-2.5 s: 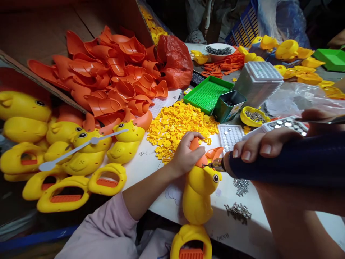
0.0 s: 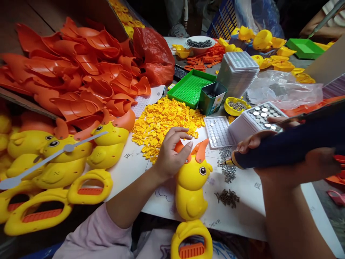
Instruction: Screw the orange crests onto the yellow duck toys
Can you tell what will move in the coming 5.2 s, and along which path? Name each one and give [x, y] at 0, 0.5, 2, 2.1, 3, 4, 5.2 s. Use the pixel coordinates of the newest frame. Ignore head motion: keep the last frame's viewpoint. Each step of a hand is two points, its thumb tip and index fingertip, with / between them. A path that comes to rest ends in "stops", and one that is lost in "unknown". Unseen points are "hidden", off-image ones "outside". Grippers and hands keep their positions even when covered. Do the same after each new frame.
blue electric screwdriver: [291, 144] [307, 162] outside outside hidden [278, 142] hidden
left hand: [190, 142]/[191, 140] [222, 175]/[216, 169] [233, 167]/[226, 169] [233, 168]/[225, 169] [212, 179]/[207, 146] [213, 180]/[207, 146] outside
right hand: [336, 152]/[282, 121] outside unknown

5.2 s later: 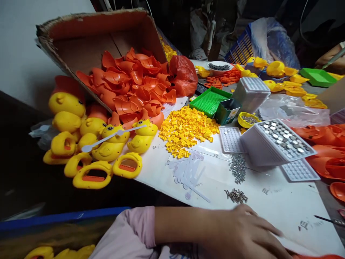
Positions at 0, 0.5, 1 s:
yellow duck toy with orange crest and white tab: [139, 144] [141, 143] [172, 157]
left hand: outside [153, 147]/[140, 136] [177, 169]/[168, 151]

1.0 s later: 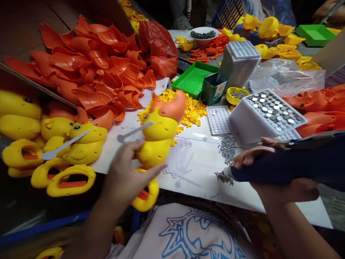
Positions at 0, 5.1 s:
blue electric screwdriver: [288, 163] [272, 126]
yellow duck toy with orange crest and white tab: [154, 150] [202, 171]
left hand: [159, 162]/[146, 145] [205, 142]/[205, 136]
right hand: [313, 185]/[265, 139] [304, 126]/[278, 103]

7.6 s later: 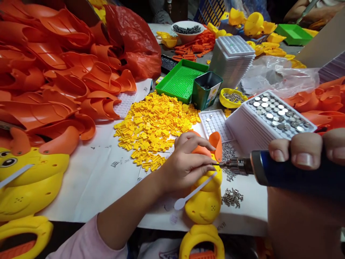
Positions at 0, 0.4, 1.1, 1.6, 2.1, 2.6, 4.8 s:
blue electric screwdriver: [299, 171] [299, 170] [327, 161] outside outside outside hidden
left hand: [213, 166]/[215, 168] [213, 164]/[213, 164] [205, 150]/[206, 150] [203, 150]/[205, 151] [203, 152]/[205, 152] [202, 151]/[205, 152] [214, 171]/[207, 134]

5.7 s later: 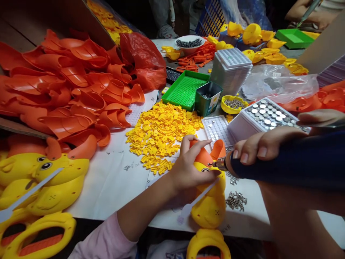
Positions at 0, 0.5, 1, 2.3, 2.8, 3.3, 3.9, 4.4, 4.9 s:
blue electric screwdriver: [286, 162] outside [342, 115] outside hidden hidden outside [335, 125] outside
yellow duck toy with orange crest and white tab: [208, 206] [204, 205] [213, 210] [199, 206] [203, 213] [202, 211] [199, 204] stops
left hand: [220, 176]/[211, 143] [208, 162]/[200, 164] [202, 167]/[196, 145] [201, 156]/[201, 139] [232, 172]/[230, 174] [235, 168]/[230, 170] [203, 144]/[197, 134] [199, 140]/[193, 134] [199, 141]/[194, 136]

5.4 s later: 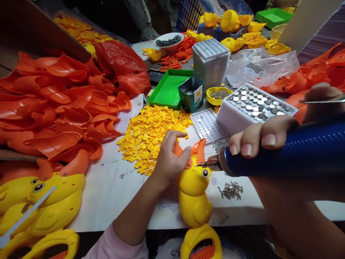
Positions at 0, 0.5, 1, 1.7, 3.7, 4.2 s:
blue electric screwdriver: [283, 155] [251, 154] [260, 155] [259, 158] hidden hidden
left hand: [187, 147]/[187, 138] [187, 147]/[187, 140] [186, 153]/[190, 138] [192, 168]/[194, 143] [193, 171]/[196, 146] [194, 170]/[198, 145]

